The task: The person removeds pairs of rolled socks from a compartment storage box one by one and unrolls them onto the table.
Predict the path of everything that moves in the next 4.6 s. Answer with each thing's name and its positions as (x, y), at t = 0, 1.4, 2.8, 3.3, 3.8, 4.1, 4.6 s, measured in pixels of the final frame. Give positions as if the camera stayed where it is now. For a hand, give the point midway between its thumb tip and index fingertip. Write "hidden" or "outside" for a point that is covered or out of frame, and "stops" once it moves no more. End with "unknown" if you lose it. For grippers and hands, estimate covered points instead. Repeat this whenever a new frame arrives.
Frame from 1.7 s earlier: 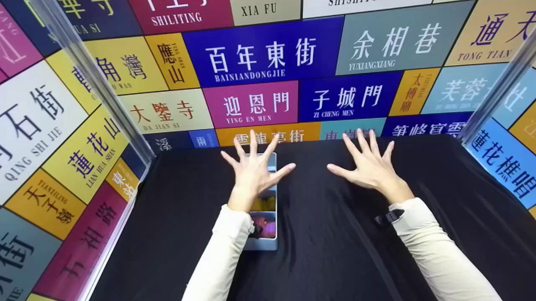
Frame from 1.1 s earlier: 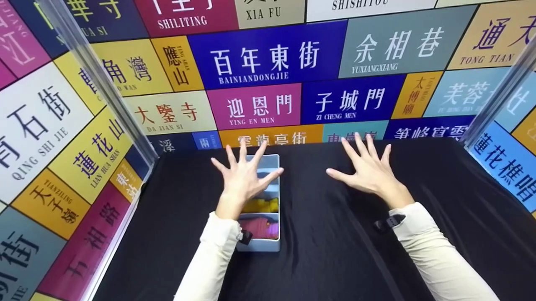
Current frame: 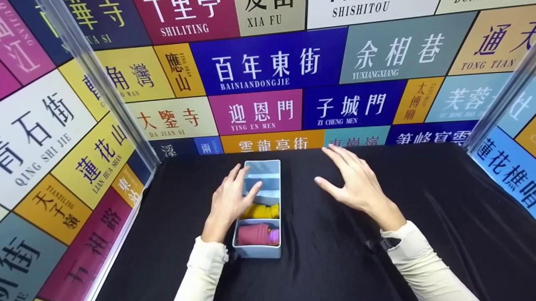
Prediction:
left hand: (260, 171) (255, 179) stops
right hand: (325, 161) (290, 196) (266, 230) stops

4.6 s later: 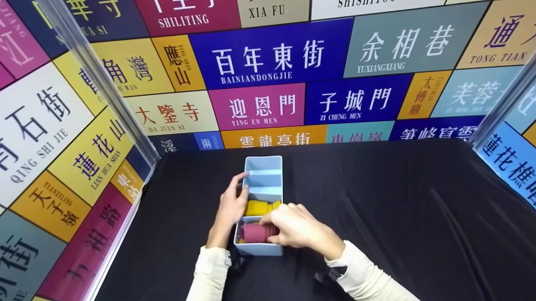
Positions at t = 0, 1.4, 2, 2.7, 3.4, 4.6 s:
pink sock with purple cuff and yellow toe: (258, 232) (294, 211) (319, 221) (318, 214) (319, 214) (326, 210)
left hand: (253, 175) (253, 175) (253, 175) (253, 175) (266, 174) (318, 224)
right hand: (271, 230) (309, 206) (333, 214) (333, 205) (330, 210) (335, 203)

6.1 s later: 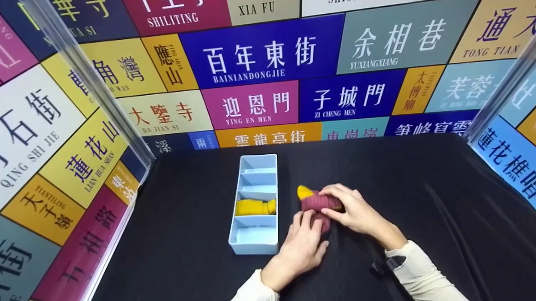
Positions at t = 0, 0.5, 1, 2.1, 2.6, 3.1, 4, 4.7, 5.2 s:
pink sock with purple cuff and yellow toe: (318, 206) (316, 207) (317, 209) (314, 207) (312, 204) (310, 201) (309, 198) (308, 197) (305, 194)
right hand: (326, 200) (326, 194) (324, 198) (325, 188) (323, 182) (324, 178) (324, 173) (326, 170) (331, 166)

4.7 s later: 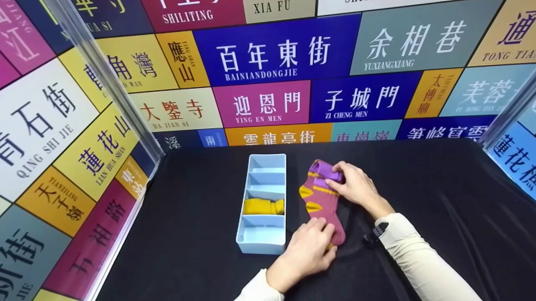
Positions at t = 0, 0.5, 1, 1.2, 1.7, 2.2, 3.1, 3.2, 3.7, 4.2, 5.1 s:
pink sock with purple cuff and yellow toe: (325, 205) (323, 201) (323, 201) (324, 201) (331, 205) (332, 204) (334, 203) (333, 204) (342, 203) (347, 204) (350, 204)
left hand: (336, 236) (337, 236) (336, 234) (337, 232) (335, 207) (332, 204) (326, 212) stops
right hand: (336, 172) (340, 168) (339, 168) (343, 173) (341, 182) (349, 180) (350, 192) (348, 198) (359, 200) stops

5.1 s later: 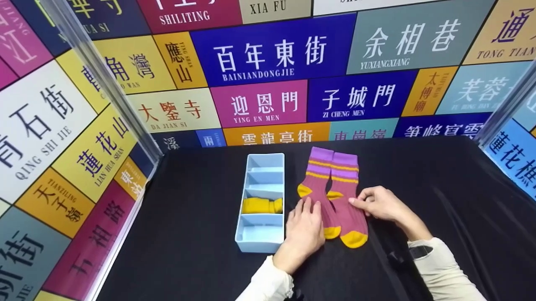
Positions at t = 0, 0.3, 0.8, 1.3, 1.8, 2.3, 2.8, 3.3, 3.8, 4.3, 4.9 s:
left hand: (323, 209) (326, 204) (320, 189) (295, 180) (269, 182) (259, 180) stops
right hand: (359, 201) (363, 193) (355, 192) (346, 195) (332, 199) (319, 206) (302, 205) (289, 205) (274, 202) (265, 202) (268, 204)

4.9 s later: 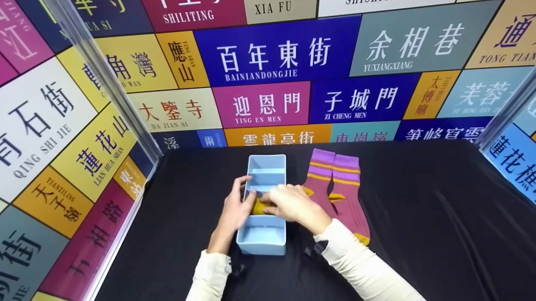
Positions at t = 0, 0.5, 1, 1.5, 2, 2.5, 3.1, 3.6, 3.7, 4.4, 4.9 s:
rolled yellow socks: (261, 207) (263, 206) (260, 205) (259, 204) (258, 206) (264, 196) (301, 197) (328, 200) (334, 200) (366, 195) (384, 201)
right hand: (269, 206) (271, 207) (273, 205) (273, 202) (272, 204) (276, 192) (304, 195) (330, 200) (336, 199) (366, 195) (379, 201)

